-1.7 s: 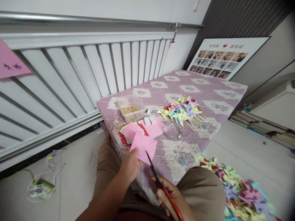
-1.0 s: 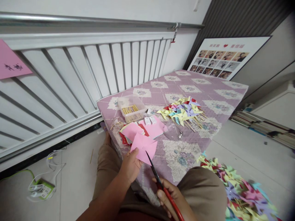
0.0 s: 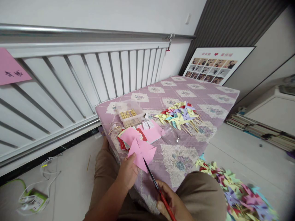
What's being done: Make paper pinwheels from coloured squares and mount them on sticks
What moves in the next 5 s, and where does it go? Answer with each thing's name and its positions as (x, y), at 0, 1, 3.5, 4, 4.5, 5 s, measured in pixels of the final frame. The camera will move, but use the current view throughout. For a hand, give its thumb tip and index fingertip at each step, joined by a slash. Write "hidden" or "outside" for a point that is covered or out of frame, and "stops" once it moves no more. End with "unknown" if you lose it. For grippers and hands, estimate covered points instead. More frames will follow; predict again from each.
pink paper square with slits: (142, 153) (145, 158) (155, 154) (151, 151) stops
red-handled scissors: (159, 190) (174, 154) stops
right hand: (156, 203)/(151, 185) (175, 157)/(173, 148) (167, 153)/(166, 147) (159, 164)/(158, 156) (157, 163)/(155, 159) (155, 163)/(154, 160)

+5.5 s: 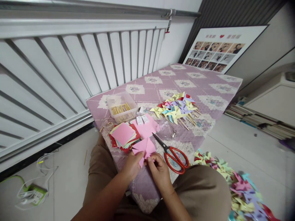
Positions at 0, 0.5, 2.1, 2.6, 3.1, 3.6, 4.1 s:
pink paper square with slits: (144, 150) (144, 150) (145, 151) (147, 157) (149, 162) stops
right hand: (148, 157)/(148, 164) (150, 158)/(148, 164) (156, 156)/(156, 155) (156, 155)/(152, 151) (149, 162)/(146, 157) (148, 161)/(145, 156) (146, 161)/(144, 157)

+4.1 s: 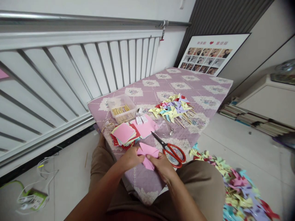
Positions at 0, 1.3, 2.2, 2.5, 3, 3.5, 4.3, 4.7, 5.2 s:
pink paper square with slits: (148, 155) (146, 148) (145, 147) (141, 146) (143, 148) stops
left hand: (143, 157)/(146, 156) (149, 149)/(148, 148) (147, 147)/(147, 147) (143, 144)/(140, 140) (144, 147)/(144, 144) (146, 149)/(146, 150) (146, 150)/(145, 156) stops
right hand: (146, 155)/(145, 152) (147, 148)/(147, 145) (152, 147)/(151, 145) (152, 156)/(154, 148) (149, 159)/(145, 153) (149, 157)/(147, 159) (149, 154)/(151, 161) stops

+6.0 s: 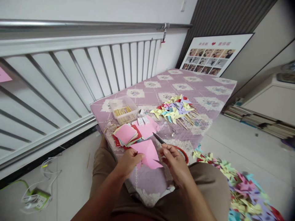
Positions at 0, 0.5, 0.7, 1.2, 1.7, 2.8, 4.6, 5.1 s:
pink paper square with slits: (147, 154) (148, 160) (148, 160) (148, 158) (149, 150) (154, 132) (165, 130) (165, 131)
right hand: (162, 148)/(161, 147) (147, 160)/(143, 157) (145, 162)/(142, 158) (145, 158)/(144, 158) (149, 149)/(149, 149) (156, 133)/(154, 132) (170, 134)/(171, 141) (171, 134)/(172, 141)

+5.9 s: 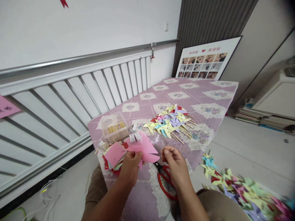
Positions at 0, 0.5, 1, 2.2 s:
pink paper square with slits: (143, 151) (145, 156) (147, 163) (150, 163)
left hand: (143, 151)/(144, 156) (142, 155)/(143, 160) (142, 161)/(142, 165) (148, 163)/(144, 168)
right hand: (165, 149)/(164, 149) (157, 160)/(155, 154) (156, 166)/(154, 166) (152, 162)/(154, 166)

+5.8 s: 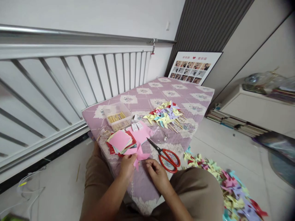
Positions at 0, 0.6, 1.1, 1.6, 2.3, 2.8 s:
right hand: (147, 163)/(145, 164) (163, 129)/(162, 128) (161, 136)/(162, 133) (157, 135)/(158, 132) (156, 137)/(157, 135) (154, 134)/(155, 131)

